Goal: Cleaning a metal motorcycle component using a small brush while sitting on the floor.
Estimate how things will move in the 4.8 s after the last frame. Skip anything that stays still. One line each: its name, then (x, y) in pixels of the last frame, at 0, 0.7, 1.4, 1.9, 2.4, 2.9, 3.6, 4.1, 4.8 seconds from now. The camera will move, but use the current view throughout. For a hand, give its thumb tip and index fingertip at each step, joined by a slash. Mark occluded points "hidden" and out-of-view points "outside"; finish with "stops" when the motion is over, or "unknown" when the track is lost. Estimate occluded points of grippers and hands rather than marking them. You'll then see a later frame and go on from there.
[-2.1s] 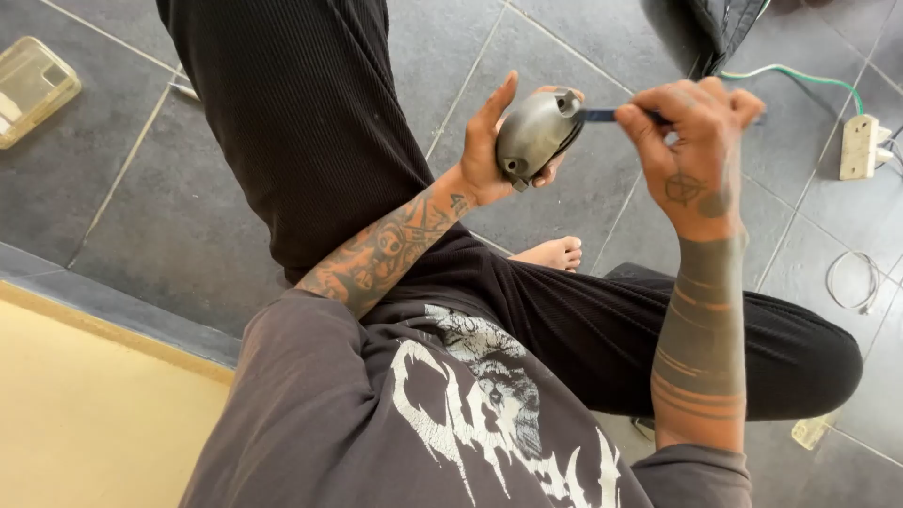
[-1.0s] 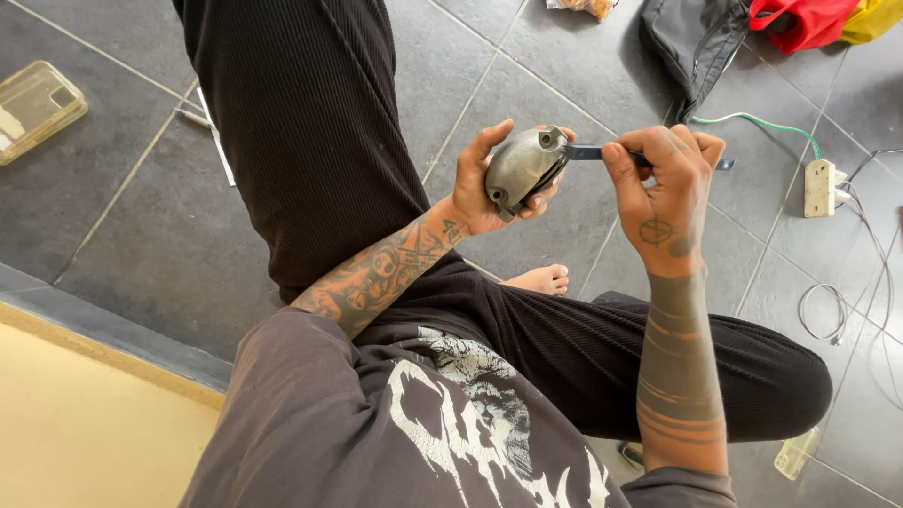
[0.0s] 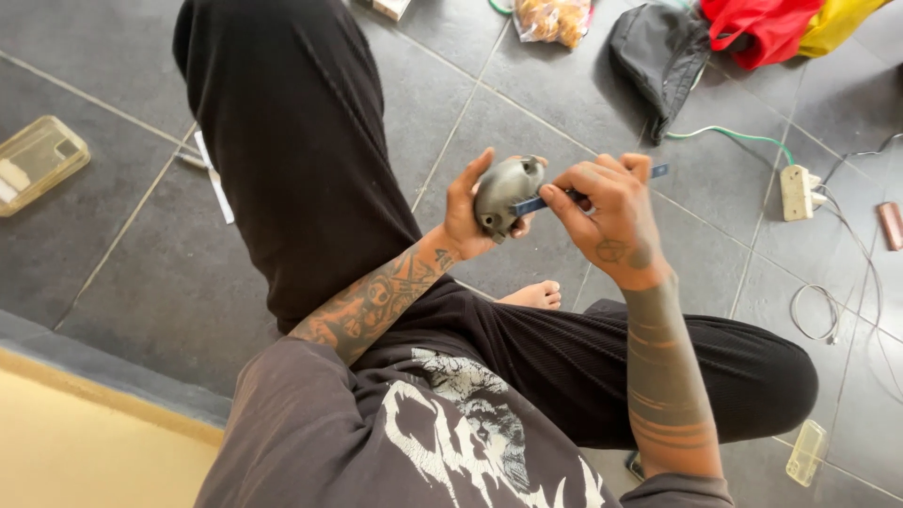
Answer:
thin dark blue blade tool: (590, 189) (559, 199) (618, 169) (597, 168) (581, 165) (580, 171) (578, 186) stops
left hand: (492, 149)/(530, 170) (501, 167)/(522, 171) (494, 160)/(519, 171) (494, 159)/(511, 164) (490, 148)/(514, 164) (493, 148)/(517, 166) (490, 159)/(512, 174) stops
right hand: (545, 185)/(560, 202) (502, 209)/(530, 222) (567, 157)/(603, 171) (544, 160)/(575, 176) (522, 168)/(552, 179) (525, 171)/(555, 183) (522, 189)/(551, 201) (530, 181)/(560, 194) (516, 188)/(549, 200)

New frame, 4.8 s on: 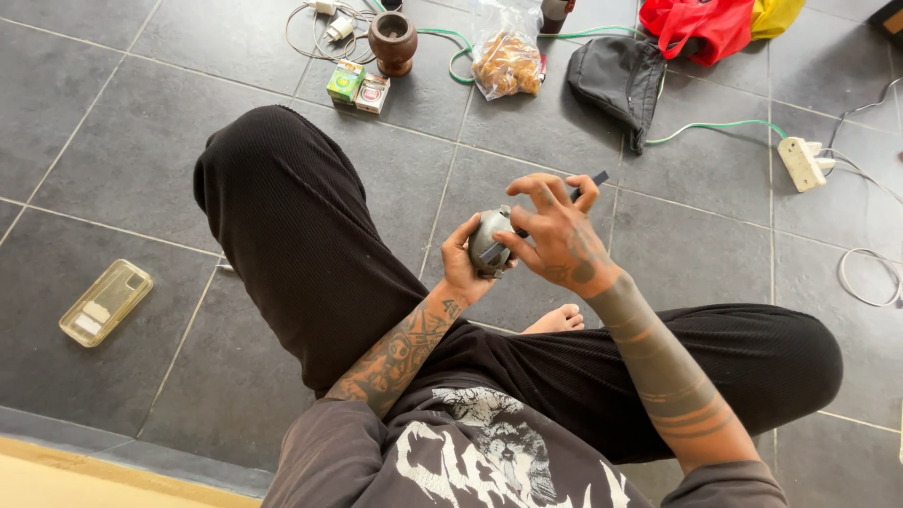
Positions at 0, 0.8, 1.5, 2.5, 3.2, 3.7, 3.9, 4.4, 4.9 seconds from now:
gray domed metal motorcycle part: (491, 243) (490, 247) (484, 245) (500, 239) (497, 230) (504, 232) (508, 233) (502, 233) (498, 232)
thin dark blue blade tool: (549, 213) (541, 218) (556, 203) (571, 194) (578, 206) (591, 189) (584, 200) (559, 216) (551, 221)
left hand: (477, 212)/(501, 218) (479, 217)/(500, 218) (470, 215)/(490, 224) (485, 214)/(503, 206) (486, 212)/(510, 202) (492, 210)/(518, 199) (492, 207)/(522, 201) (469, 196)/(517, 194) (470, 198)/(513, 193)
right hand: (494, 231)/(526, 233) (487, 233)/(520, 234) (495, 220)/(524, 221) (534, 198)/(566, 206) (525, 214)/(563, 222) (539, 192)/(577, 203) (532, 206)/(567, 217) (512, 223)/(546, 231) (502, 236)/(536, 240)

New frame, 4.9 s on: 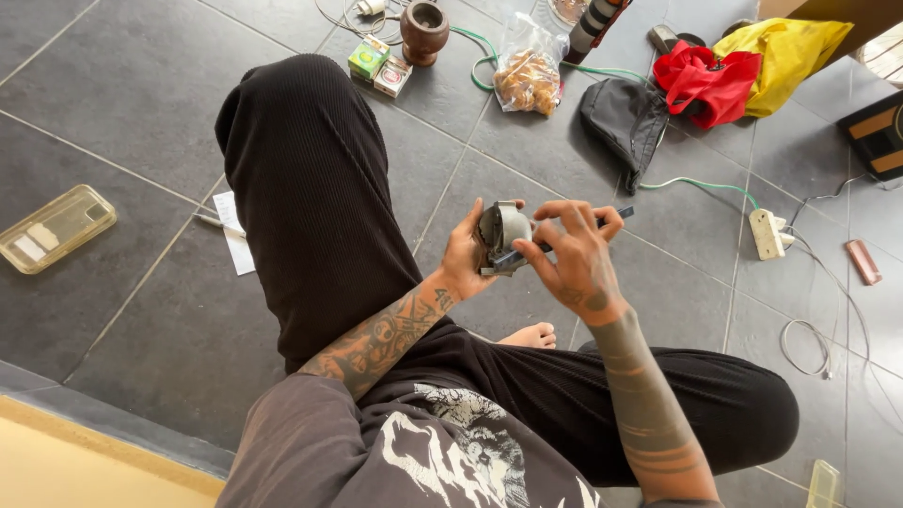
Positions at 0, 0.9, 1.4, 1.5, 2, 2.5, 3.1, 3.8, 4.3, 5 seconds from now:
gray domed metal motorcycle part: (502, 237) (494, 233) (489, 231) (493, 232) (489, 228) (477, 219) (473, 220) (491, 230) (495, 239) (503, 245)
thin dark blue blade tool: (563, 237) (575, 230) (600, 218) (592, 225) (555, 238) (529, 244) (574, 218) (551, 234) (566, 229) (572, 230)
left hand: (483, 198)/(525, 203) (467, 200)/(506, 199) (463, 199)/(501, 195) (465, 200)/(504, 197) (464, 200)/(500, 196) (450, 196)/(484, 190) (446, 196)/(478, 185) (473, 202)/(506, 201) (479, 203)/(516, 206) (490, 209)/(525, 215)
right hand: (513, 242)/(544, 252) (527, 228)/(557, 244) (550, 213)/(582, 231) (541, 221)/(574, 238) (510, 237)/(540, 253) (480, 243)/(509, 258) (528, 217)/(557, 231) (500, 236)/(530, 247) (520, 227)/(547, 240) (519, 228)/(551, 241)

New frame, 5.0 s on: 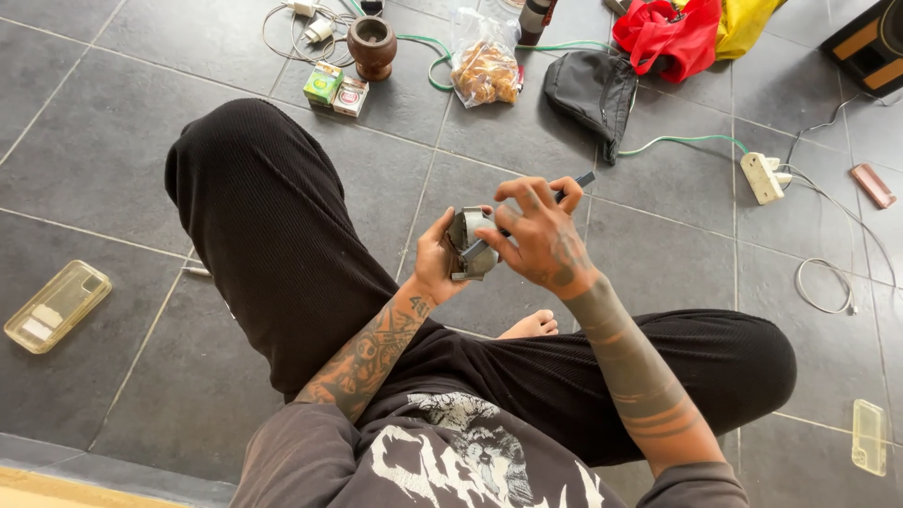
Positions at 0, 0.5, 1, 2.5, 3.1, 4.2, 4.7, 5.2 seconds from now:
thin dark blue blade tool: (528, 217) (546, 203) (560, 197) (551, 197) (526, 219) (542, 207) (523, 224) (520, 229)
right hand: (475, 225)/(510, 232) (497, 210)/(530, 218) (508, 194)/(542, 211) (505, 191)/(537, 207) (475, 225)/(510, 235) (493, 214)/(528, 223) (474, 233)/(508, 241) (468, 239)/(502, 244)

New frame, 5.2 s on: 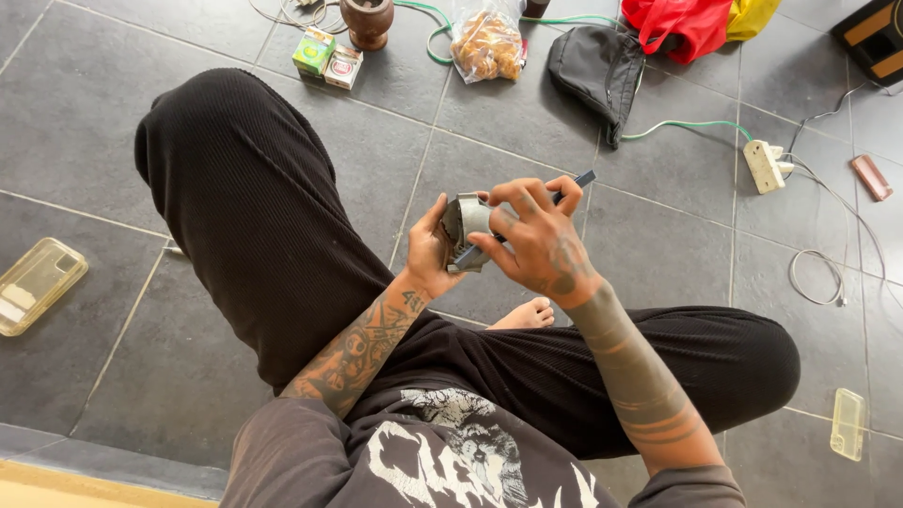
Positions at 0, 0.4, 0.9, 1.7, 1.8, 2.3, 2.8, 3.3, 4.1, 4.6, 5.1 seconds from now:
thin dark blue blade tool: (525, 220) (530, 219) (524, 221) (518, 222) (535, 209) (555, 193) (553, 198) (534, 214) (551, 203) (532, 217) (525, 219)
right hand: (470, 229)/(505, 236) (474, 228)/(509, 237) (470, 232)/(504, 238) (468, 229)/(501, 239) (484, 213)/(517, 224) (505, 198)/(537, 209) (501, 203)/(535, 216) (480, 221)/(513, 229) (499, 208)/(533, 220) (478, 225)/(511, 233) (470, 228)/(505, 237)

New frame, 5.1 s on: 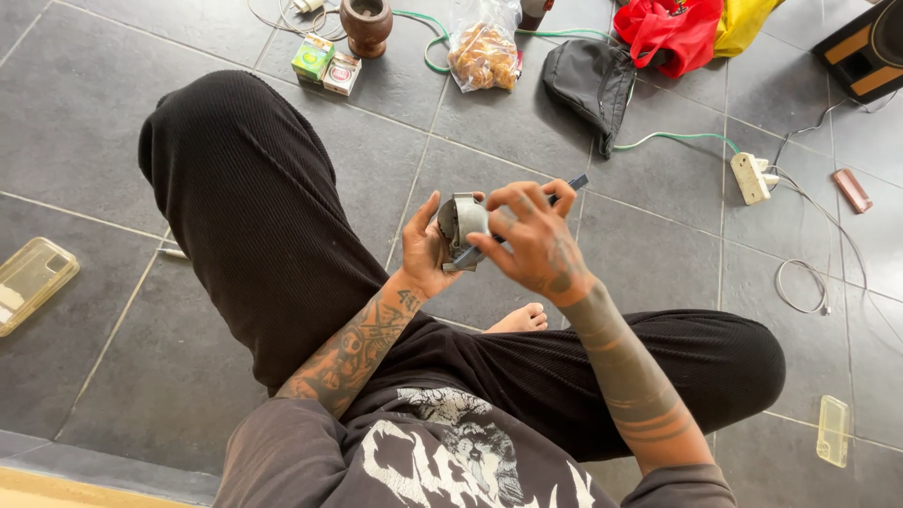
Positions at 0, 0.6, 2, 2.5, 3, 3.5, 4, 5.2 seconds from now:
thin dark blue blade tool: (521, 222) (556, 195) (523, 219) (529, 212) (551, 197) (542, 207) (531, 211) (526, 216)
right hand: (467, 230)/(501, 238) (506, 195)/(539, 211) (469, 225)/(502, 235) (479, 215)/(511, 229) (501, 197)/(535, 213) (489, 213)/(522, 225) (477, 215)/(511, 230) (478, 219)/(506, 228)

